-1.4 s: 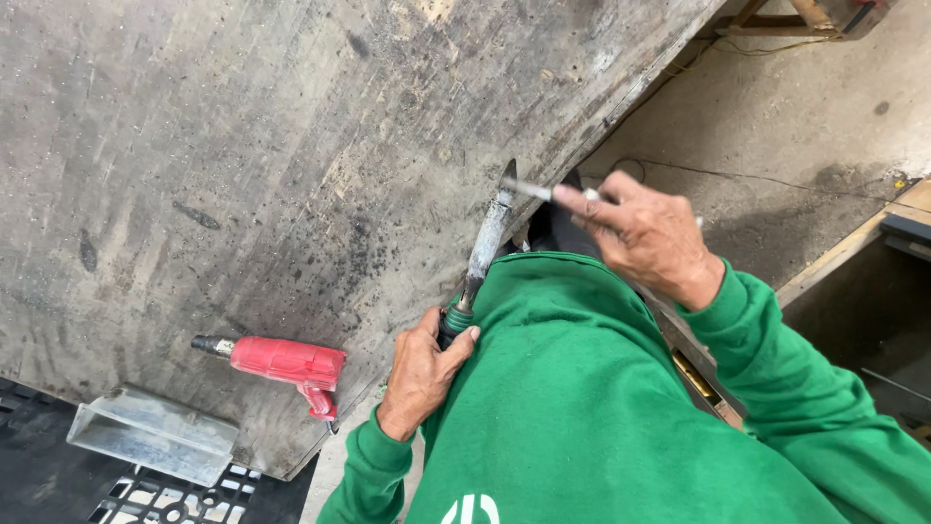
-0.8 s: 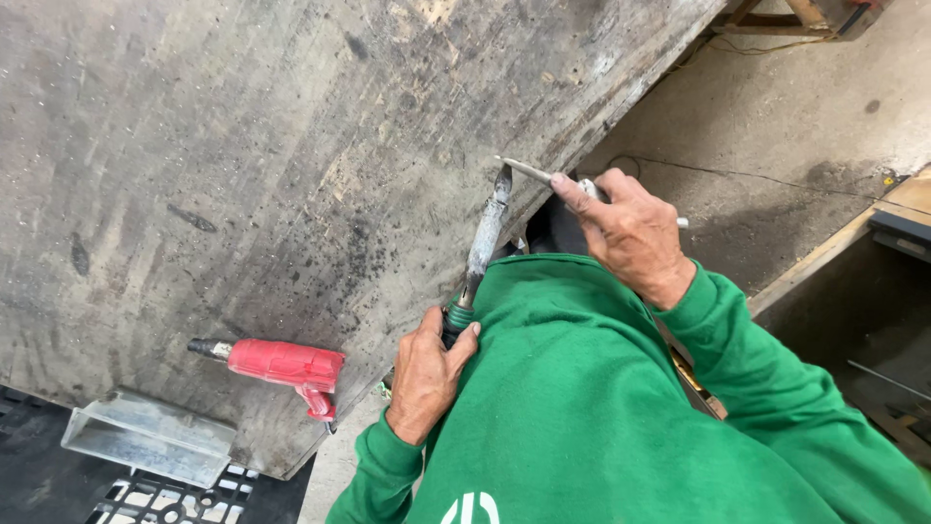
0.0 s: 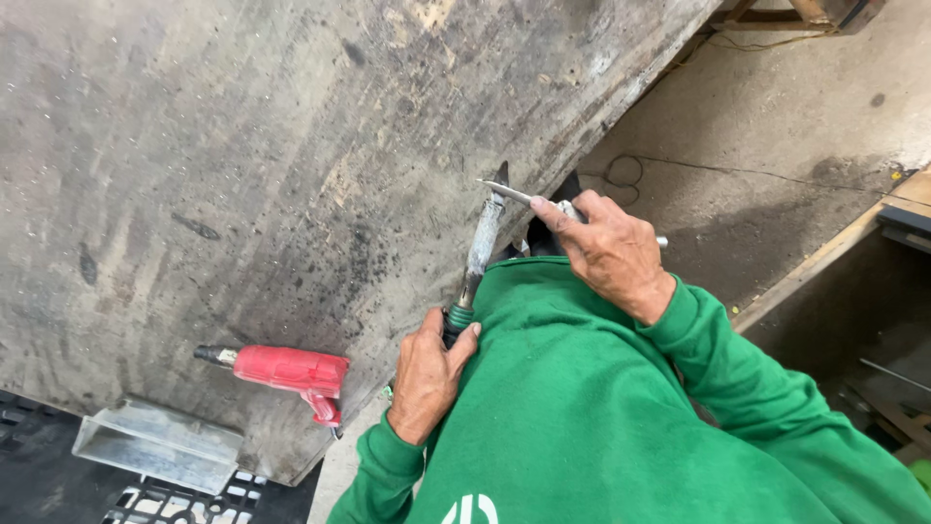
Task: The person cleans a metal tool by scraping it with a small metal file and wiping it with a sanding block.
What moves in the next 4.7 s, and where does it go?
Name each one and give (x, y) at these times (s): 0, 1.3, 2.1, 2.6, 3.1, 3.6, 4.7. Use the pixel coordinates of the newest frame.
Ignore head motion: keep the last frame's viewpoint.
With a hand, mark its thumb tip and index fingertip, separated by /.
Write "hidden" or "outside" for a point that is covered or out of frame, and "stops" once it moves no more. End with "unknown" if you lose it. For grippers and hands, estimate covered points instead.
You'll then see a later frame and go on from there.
soldering iron with green and black handle: (476, 268) (477, 266) (481, 258) (483, 256) (489, 245) (497, 244) (494, 251)
small metal file: (550, 207) (564, 191) (608, 143) (581, 172) (571, 183) (571, 186) (568, 174)
left hand: (476, 325)/(450, 332) (478, 325)/(454, 334) (478, 321)/(458, 325) (470, 309)/(474, 321) (485, 302)/(459, 316) (495, 300)/(468, 303) (490, 307)/(465, 317)
right hand: (566, 226)/(535, 191) (576, 215)/(551, 181) (603, 171)/(594, 135) (590, 190)/(574, 153) (599, 202)/(577, 168) stops

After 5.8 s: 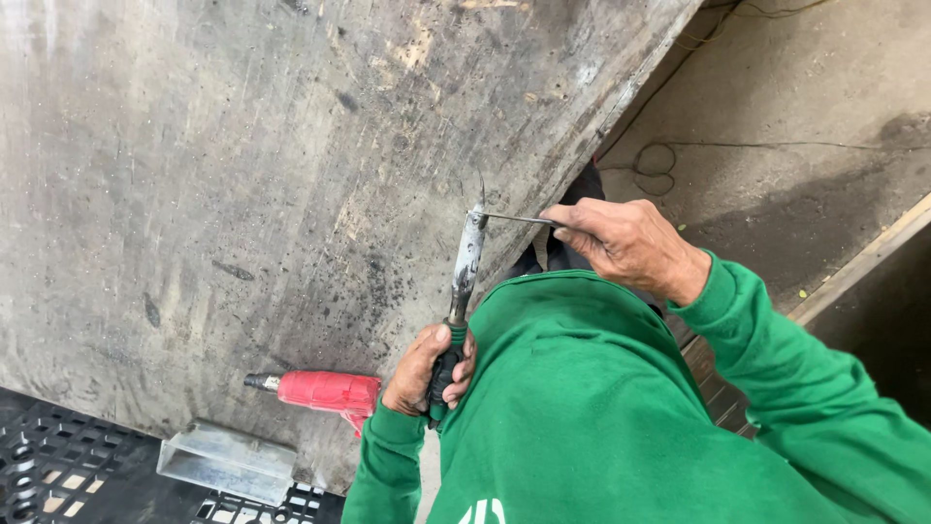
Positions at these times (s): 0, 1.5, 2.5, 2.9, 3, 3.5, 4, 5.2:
soldering iron with green and black handle: (463, 284) (463, 267) (574, 81) outside outside outside (582, 56) (575, 172)
small metal file: (550, 223) (527, 219) outside outside hidden hidden hidden hidden
gray and brown sanding block: hidden hidden outside outside outside outside outside (568, 20)
left hand: (443, 329)/(465, 355) (466, 316)/(440, 313) (601, 152)/(575, 160) (666, 30)/(633, 42) (672, 29)/(638, 43) (666, 36)/(622, 47) (624, 106)/(588, 107) (597, 225)/(603, 242)
right hand: (562, 236)/(548, 213) (539, 246)/(528, 209) (628, 1)/outside outside outside outside outside (594, 61)/outside

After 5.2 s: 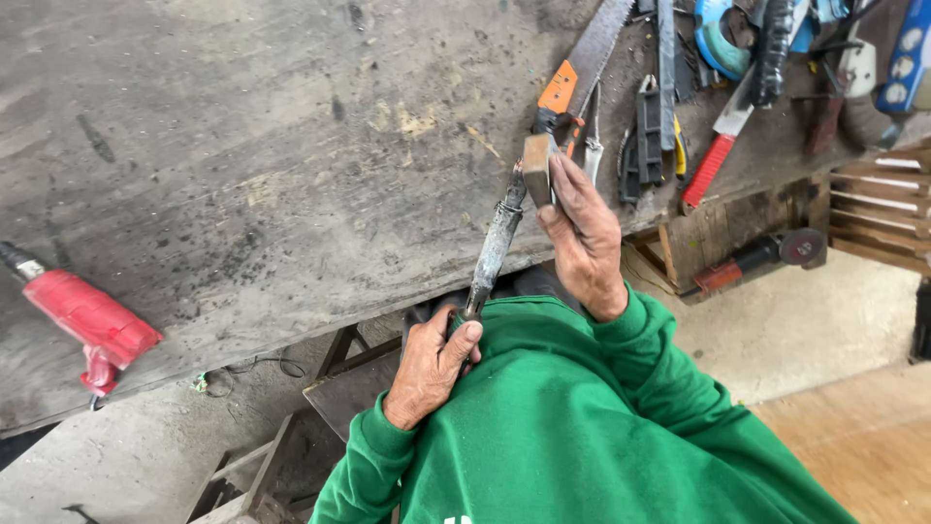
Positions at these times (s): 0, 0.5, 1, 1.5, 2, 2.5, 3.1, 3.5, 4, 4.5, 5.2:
soldering iron with green and black handle: (484, 274) (505, 278) (514, 275) (515, 275) (513, 270) (513, 265) (521, 269) (525, 265) stops
gray and brown sanding block: (540, 170) (559, 193) (568, 191) (570, 172) (571, 154) (569, 156) (579, 156) (584, 173) (582, 162) (591, 137) (626, 160)
left hand: (479, 323)/(471, 337) (501, 328)/(493, 332) (509, 322)/(500, 332) (509, 325)/(498, 332) (506, 323)/(494, 328) (507, 316)/(495, 327) (515, 318)/(504, 332) (520, 313)/(510, 324) (522, 316)/(513, 327) (521, 317)/(510, 327) (523, 310)/(509, 317)
right hand: (544, 212)/(555, 165) (572, 215)/(578, 171) (576, 221)/(583, 179) (584, 215)/(590, 174) (594, 212)/(601, 168) (584, 204)/(590, 160) (597, 204)/(604, 158) (596, 202)/(602, 157) (600, 205)/(604, 159) (605, 179)/(616, 135) (627, 193)/(624, 159)

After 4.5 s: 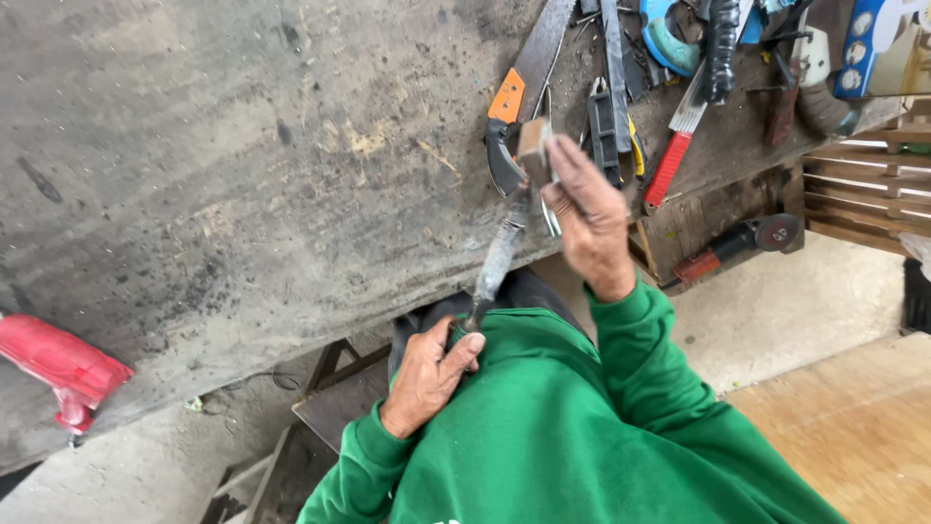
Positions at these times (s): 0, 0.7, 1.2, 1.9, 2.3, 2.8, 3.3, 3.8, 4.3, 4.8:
soldering iron with green and black handle: (486, 288) (486, 285) (482, 283) (485, 282) (481, 286) (492, 288) (477, 278) (463, 273) (468, 280) (463, 291)
gray and brown sanding block: (537, 153) (570, 175) (589, 146) (546, 210) (538, 182) (556, 199) (604, 168) (540, 224) (514, 217) (500, 222)
left hand: (477, 338)/(471, 347) (478, 331)/(470, 337) (473, 328)/(468, 342) (473, 328)/(469, 346) (471, 332)/(466, 350) (476, 336)/(469, 351) (465, 339)/(447, 320) (464, 318)/(442, 310) (472, 327)/(446, 308) (472, 337)/(449, 324)
right hand: (550, 195)/(553, 153) (572, 208)/(560, 178) (594, 191)/(601, 143) (564, 218)/(549, 177) (560, 219)/(548, 178) (567, 228)/(568, 184) (611, 205)/(621, 160) (533, 261)/(533, 224) (515, 249)/(507, 214) (507, 247)/(500, 213)

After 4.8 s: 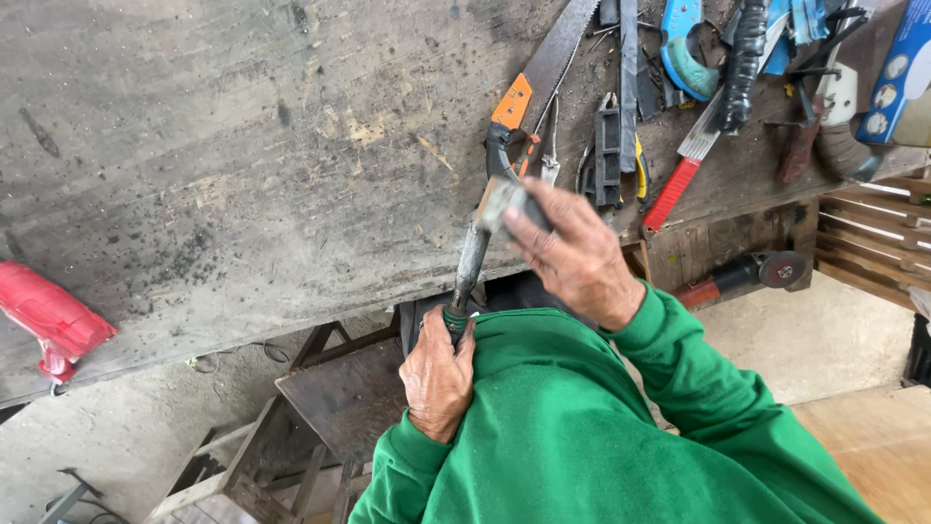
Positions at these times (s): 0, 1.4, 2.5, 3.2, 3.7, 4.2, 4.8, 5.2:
soldering iron with green and black handle: (467, 277) (290, 282) (301, 267) (301, 263) (301, 264) (302, 261) stops
gray and brown sanding block: (512, 211) (276, 221) (281, 205) (288, 170) (301, 186) (295, 165) (297, 166) (316, 151)
left hand: (470, 324)/(448, 307) (290, 327)/(268, 304) (299, 316)/(286, 301) (296, 314)/(284, 300) (300, 314)/(290, 303) stops
right hand: (516, 238)/(512, 201) (301, 251)/(258, 221) (312, 236)/(256, 204) (308, 216)/(264, 175) (320, 214)/(287, 175) (313, 198)/(276, 156) (313, 209)/(274, 172) (329, 196)/(294, 158)

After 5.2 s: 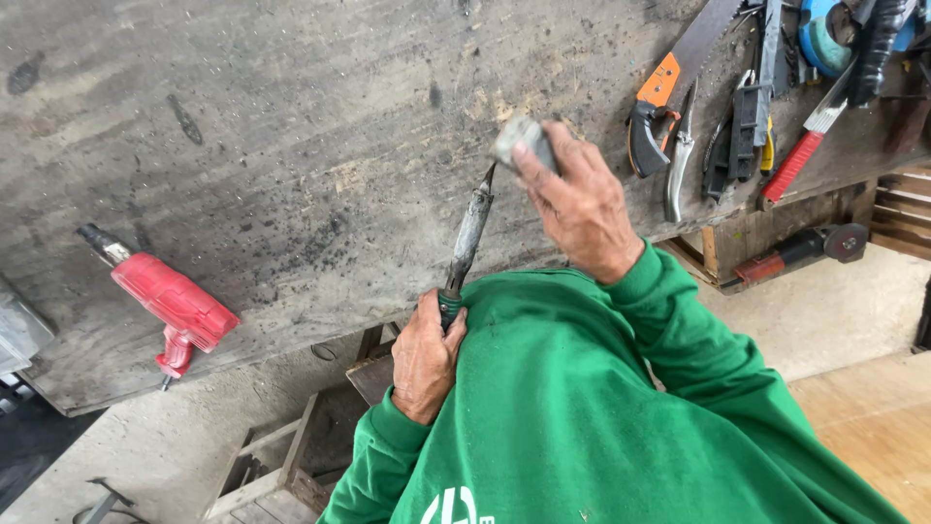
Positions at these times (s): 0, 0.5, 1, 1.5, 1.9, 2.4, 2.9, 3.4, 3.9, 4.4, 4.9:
gray and brown sanding block: (527, 148) (528, 142) (554, 111) (561, 161) (526, 166) (536, 155) (503, 137) (503, 152) stops
left hand: (462, 313)/(444, 298) (462, 312)/(443, 292) (460, 318)/(442, 304) (457, 321)/(457, 315) (468, 330)/(465, 325) (463, 324)/(459, 323) (469, 325)/(460, 322) (466, 320)/(456, 316) (466, 321)/(456, 315) (467, 320)/(458, 319) (465, 320)/(455, 328)
right hand: (524, 194)/(511, 155) (521, 189)/(512, 149) (571, 139)/(570, 106) (581, 187)/(565, 134) (528, 202)/(524, 165) (535, 193)/(528, 160) (509, 176)/(492, 143) (512, 178)/(492, 148) (507, 181)/(493, 151) (510, 185)/(497, 153) (512, 190)/(498, 161)

